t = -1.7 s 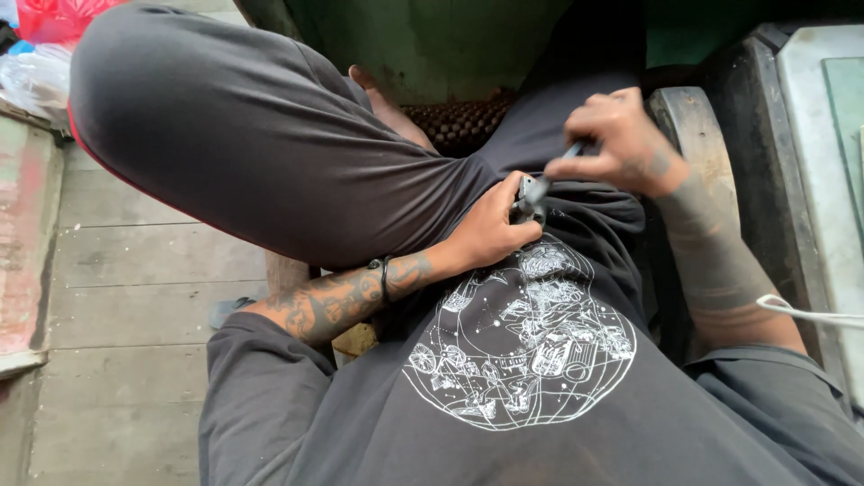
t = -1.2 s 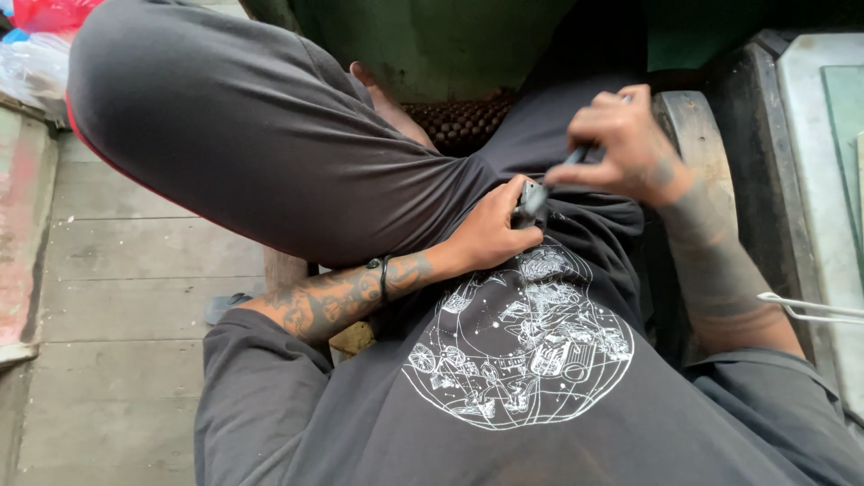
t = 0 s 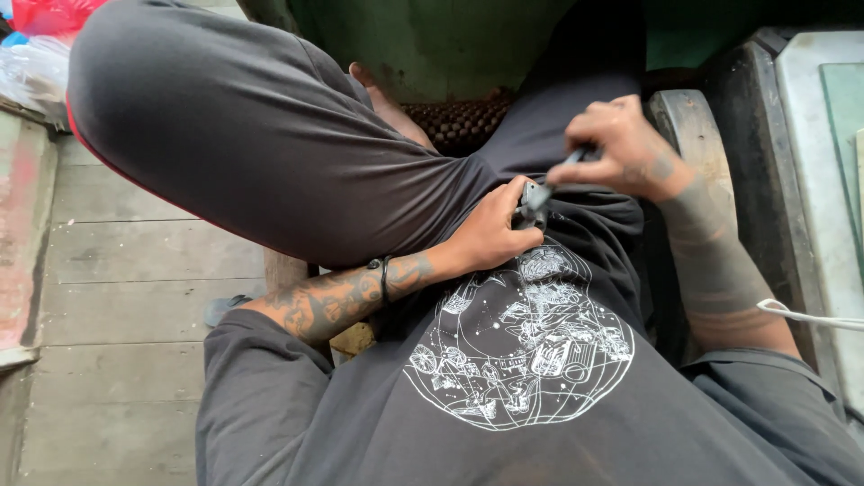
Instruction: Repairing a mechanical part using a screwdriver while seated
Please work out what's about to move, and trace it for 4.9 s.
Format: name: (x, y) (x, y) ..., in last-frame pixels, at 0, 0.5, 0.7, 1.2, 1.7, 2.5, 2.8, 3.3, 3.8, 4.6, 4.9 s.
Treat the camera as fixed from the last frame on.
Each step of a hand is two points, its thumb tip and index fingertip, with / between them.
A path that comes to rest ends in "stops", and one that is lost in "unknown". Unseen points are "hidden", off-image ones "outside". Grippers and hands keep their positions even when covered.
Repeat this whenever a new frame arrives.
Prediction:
gray rounded metal mechanical part: (531, 208) (531, 205) (531, 205) (532, 202) (504, 179) (505, 205) (503, 205) (509, 209) (512, 209) (515, 210) (521, 215)
small dark gray brush: (574, 158) (575, 159) (576, 153) (608, 116) (589, 133) (577, 156) (561, 174) (571, 170) (568, 188) (558, 195) (571, 186)
left hand: (537, 230)/(542, 198) (535, 232)/(529, 209) (535, 228)/(531, 206) (540, 224)/(546, 195) (485, 147)/(509, 136) (487, 164)/(523, 167) (487, 166)/(518, 202) (496, 165)/(518, 185) (502, 167)/(519, 188) (503, 167)/(518, 187) (501, 179)/(520, 175)
right hand: (549, 178)/(577, 154) (550, 186)/(578, 159) (551, 174)/(573, 157) (595, 109)/(625, 113) (587, 129)/(594, 143) (563, 160)/(597, 150) (540, 183)/(578, 166) (554, 178)/(589, 158) (535, 215)/(578, 183) (537, 216)/(574, 187) (544, 210)/(584, 179)

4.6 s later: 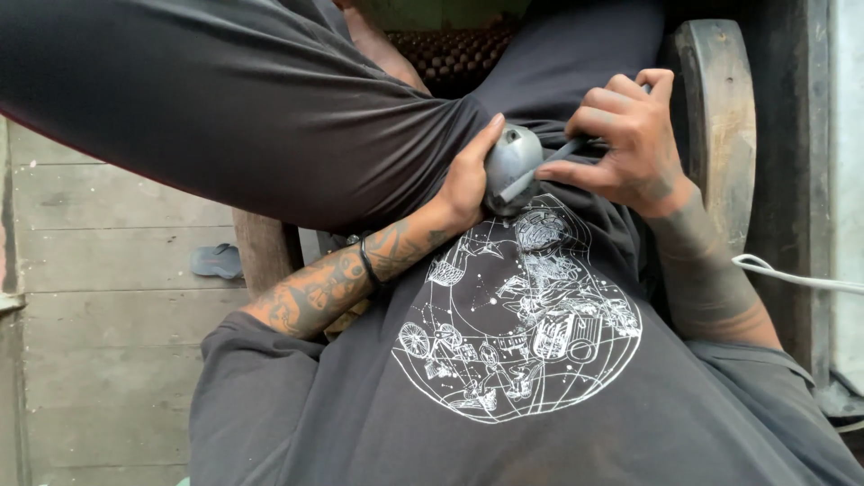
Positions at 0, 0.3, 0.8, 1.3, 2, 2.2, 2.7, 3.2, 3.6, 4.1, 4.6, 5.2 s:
gray rounded metal mechanical part: (512, 167) (518, 171) (512, 167) (516, 170) (520, 172) (518, 172) (498, 166) (487, 159) (487, 157) (500, 165) (510, 183) (517, 188)
small dark gray brush: (562, 153) (577, 143) (587, 122) (581, 134) (583, 135) (588, 121) (558, 153) (553, 159) (568, 153) (555, 177) (588, 126) (592, 121)
left hand: (500, 116)/(516, 140) (497, 129)/(519, 124) (492, 118)/(521, 132) (492, 126)/(507, 137) (499, 126)/(514, 140) (496, 124)/(512, 136) (472, 115)/(511, 136) (456, 120)/(505, 126) (455, 121)/(504, 126) (485, 125)/(527, 125) (496, 129)/(542, 133) (486, 132)/(542, 140)
right hand: (535, 178)/(580, 143) (544, 171)/(593, 133) (551, 142)/(605, 117) (547, 160)/(604, 126) (546, 167)/(596, 132) (555, 140)/(612, 115) (529, 182)/(577, 143) (529, 183)/(575, 143) (537, 173)/(593, 137) (521, 207)/(568, 163) (562, 145)/(612, 118) (566, 138)/(614, 114)

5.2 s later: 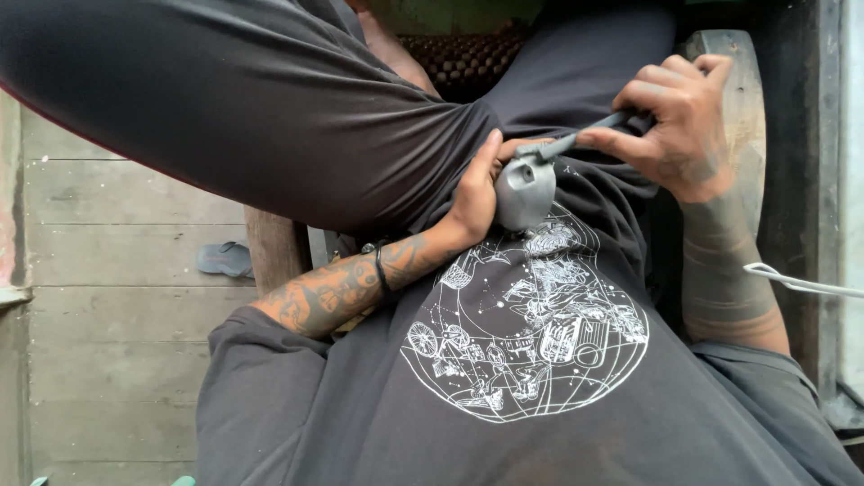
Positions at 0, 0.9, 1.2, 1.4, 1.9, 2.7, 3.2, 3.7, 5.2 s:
small dark gray brush: (601, 126) (579, 134) (577, 135) (573, 136) (574, 141) (592, 134) (597, 134) (589, 140) (607, 145)
left hand: (496, 134)/(551, 143) (507, 142)/(540, 148) (507, 141)/(535, 148) (505, 140)/(536, 148) (506, 146)/(539, 150) (511, 144)/(547, 150) (508, 151)/(548, 150) (521, 162)/(548, 156) (521, 169)/(558, 166)
right hand: (575, 142)/(623, 119) (575, 132)/(612, 127) (571, 132)/(606, 131) (567, 133)/(609, 131) (565, 140)/(605, 139) (583, 132)/(625, 127) (609, 122)/(629, 126) (577, 140)/(614, 135) (574, 162)/(602, 150)

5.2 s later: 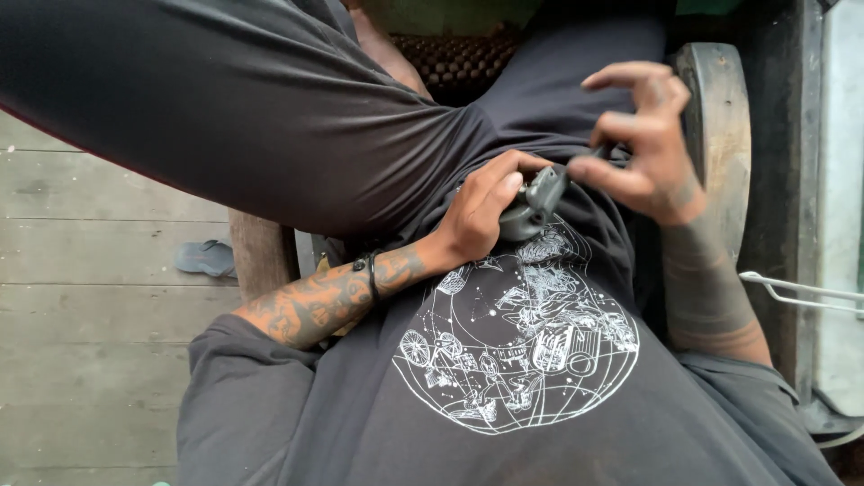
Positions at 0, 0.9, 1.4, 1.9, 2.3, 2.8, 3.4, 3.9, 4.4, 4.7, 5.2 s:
small dark gray brush: (601, 153) (588, 144) (599, 149) (606, 160) (605, 160) (603, 156) (603, 158) (602, 168) stops
left hand: (516, 175)/(553, 172) (505, 168)/(524, 122) (522, 231)/(546, 142) (544, 229)/(549, 137) (522, 237)/(562, 147) (487, 224)/(546, 135) (499, 219)/(540, 141) (491, 224)/(546, 150) (505, 216)/(563, 151) (494, 215)/(559, 155) (497, 213)/(543, 188)
right hand: (568, 168)/(595, 157) (580, 137)/(616, 134) (596, 139)/(621, 138) (595, 161)/(616, 153) (591, 163)/(617, 157) (592, 161)/(615, 153) (592, 162)/(615, 156) (592, 173)/(613, 165) (587, 182)/(604, 170) stops

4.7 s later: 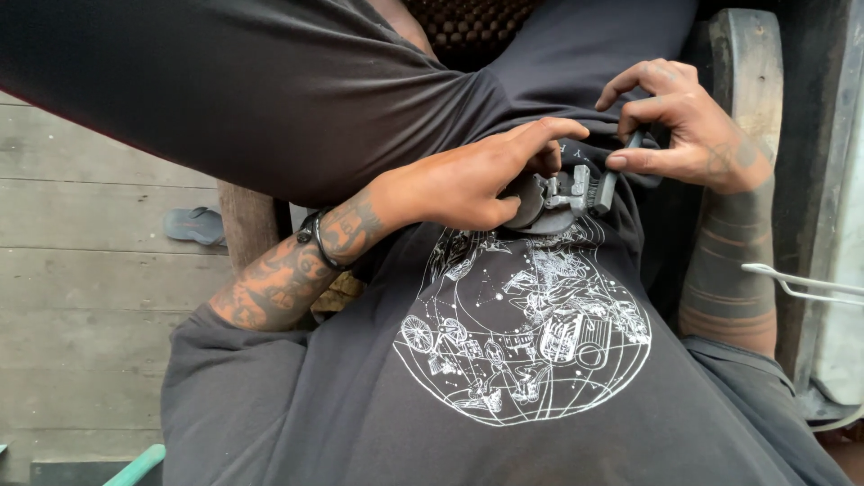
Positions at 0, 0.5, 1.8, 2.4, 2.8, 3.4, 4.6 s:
left hand: (507, 200)/(585, 137) (511, 197)/(564, 173) (505, 220)/(555, 176) (510, 229)/(553, 180) (513, 227)/(556, 180) (517, 230)/(565, 173) (511, 225)/(573, 199)
right hand: (610, 164)/(627, 151) (609, 166)/(627, 153) (608, 158)/(628, 150) (610, 147)/(631, 134) (610, 144)/(628, 132) (617, 145)/(638, 133) (620, 154)/(639, 141)

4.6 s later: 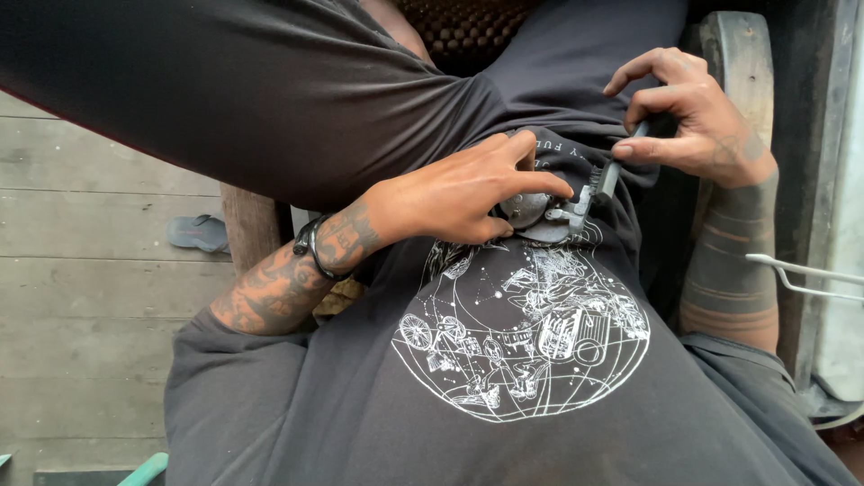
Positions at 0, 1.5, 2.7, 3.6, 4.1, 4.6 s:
left hand: (509, 224)/(569, 196) (526, 238)/(562, 199) (509, 219)/(561, 192) (508, 222)/(556, 190) stops
right hand: (614, 152)/(633, 139) (615, 149)/(633, 137) (616, 167)/(633, 153) (619, 142)/(643, 125) (609, 156)/(637, 136) (617, 156)/(639, 133)

